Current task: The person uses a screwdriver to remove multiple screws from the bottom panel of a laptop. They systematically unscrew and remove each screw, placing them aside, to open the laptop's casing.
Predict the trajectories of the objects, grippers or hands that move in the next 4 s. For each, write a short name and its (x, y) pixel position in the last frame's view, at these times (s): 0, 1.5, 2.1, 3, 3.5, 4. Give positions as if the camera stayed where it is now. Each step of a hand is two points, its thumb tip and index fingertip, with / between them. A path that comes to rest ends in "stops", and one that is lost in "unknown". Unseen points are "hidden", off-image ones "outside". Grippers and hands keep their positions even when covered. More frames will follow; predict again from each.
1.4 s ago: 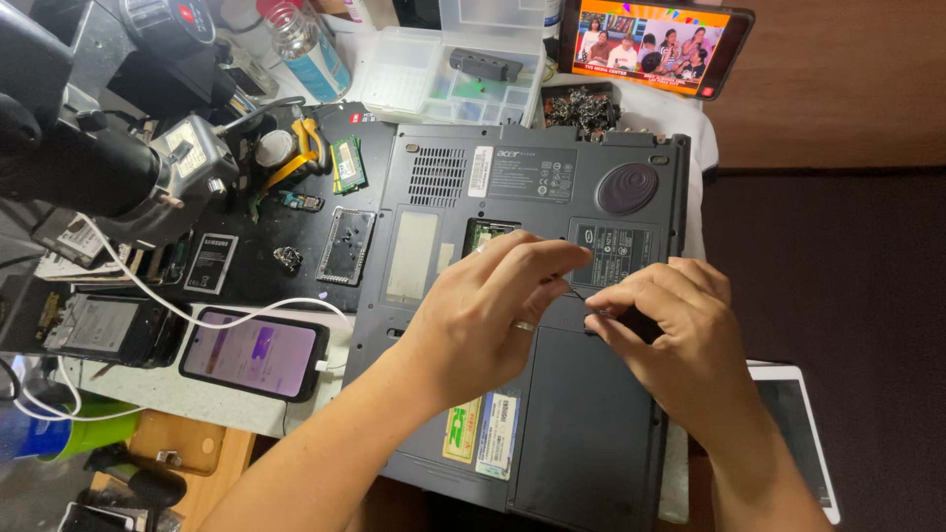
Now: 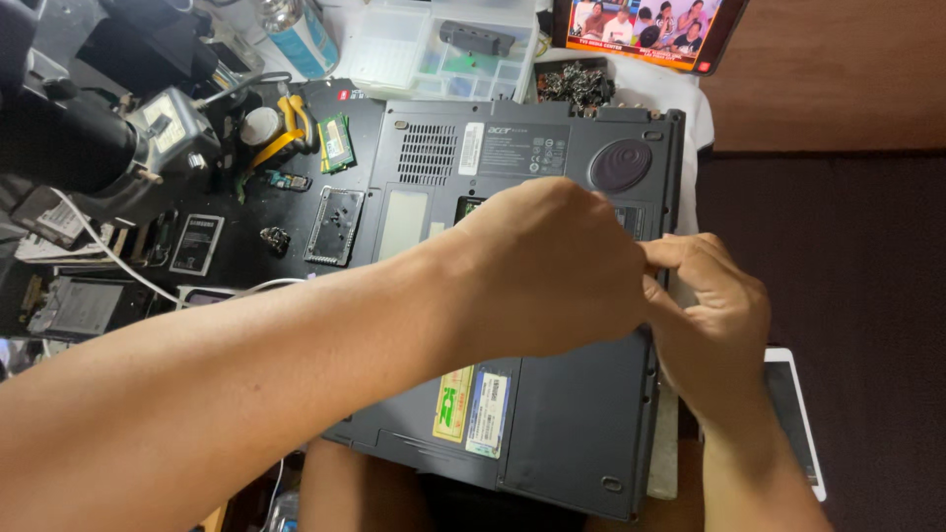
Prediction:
red-capped precision screwdriver: hidden hidden (596, 274) (586, 237) (572, 236) (573, 236)
left hand: (574, 298)/(551, 309) (596, 289)/(613, 257) (586, 265)/(589, 237) (593, 256)/(577, 209) (589, 253)/(567, 193) (584, 255)/(575, 202)
right hand: (613, 273)/(622, 270) (611, 264)/(614, 256) (689, 226)/(677, 254) (624, 251)/(622, 230) (609, 268)/(610, 241) (604, 270)/(599, 248)

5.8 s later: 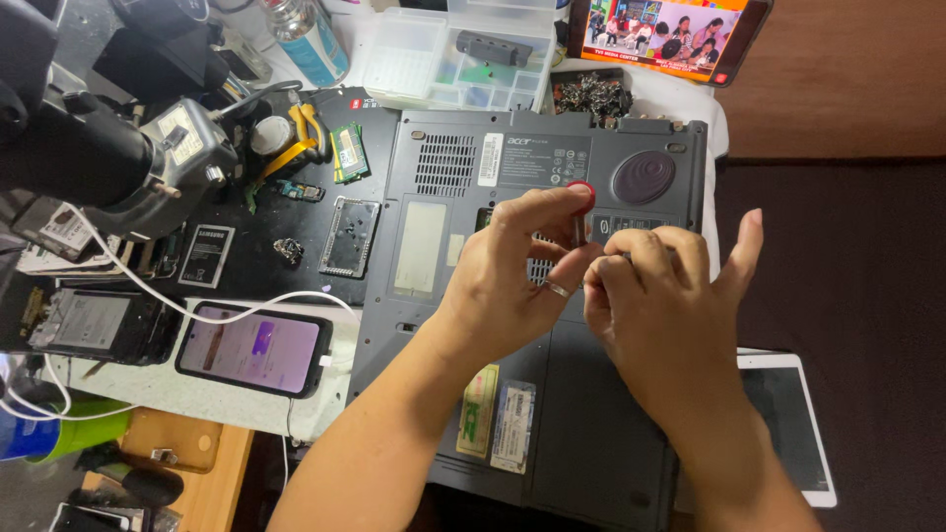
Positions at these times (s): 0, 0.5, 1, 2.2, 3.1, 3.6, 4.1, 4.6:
red-capped precision screwdriver: (579, 226) (566, 216) (571, 218) (578, 222) (599, 239) (613, 250) (611, 251) (626, 273)
left hand: (593, 249)/(573, 189) (584, 243)/(560, 178) (587, 244)/(563, 182) (593, 252)/(566, 186) (604, 257)/(598, 212) (613, 270)/(611, 228) (611, 270)/(609, 231) (612, 286)/(607, 264)
right hand: (593, 279)/(607, 281) (596, 289)/(588, 250) (597, 286)/(613, 230) (618, 270)/(660, 204) (614, 278)/(614, 251) (616, 291)/(617, 278) (614, 291)/(617, 279) (620, 284)/(620, 265)

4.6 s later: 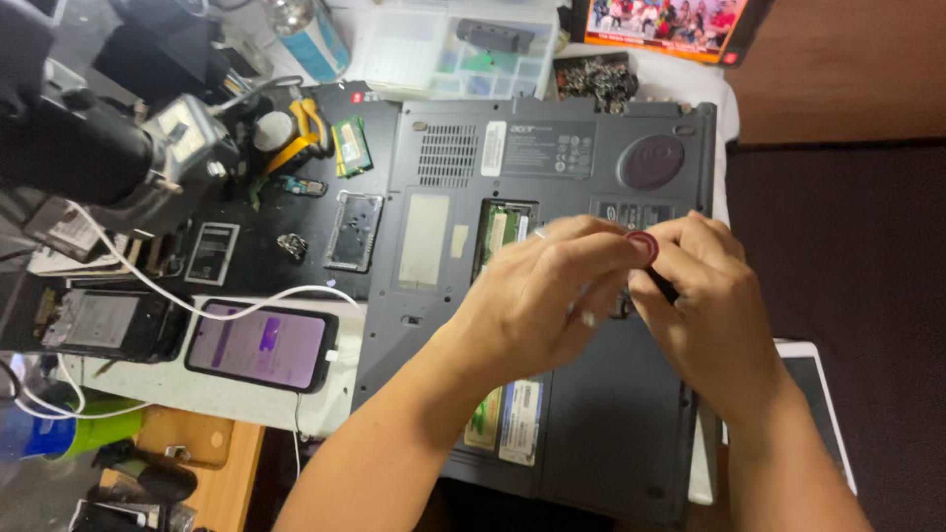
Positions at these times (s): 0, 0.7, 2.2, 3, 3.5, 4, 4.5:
red-capped precision screwdriver: (634, 260) (592, 238) (581, 224) (525, 188) (536, 188) (531, 204) (527, 203)
left hand: (619, 275)/(613, 251) (608, 252)/(582, 213) (598, 242)/(558, 193) (553, 204)/(473, 172) (559, 206)/(489, 175) (556, 221)/(481, 182) (555, 222)/(482, 184)
right hand: (628, 274)/(628, 254) (619, 283)/(617, 262) (616, 280)/(609, 258) (606, 272)/(625, 276) (624, 273)/(626, 257) (598, 273)/(591, 236) (606, 286)/(578, 228)

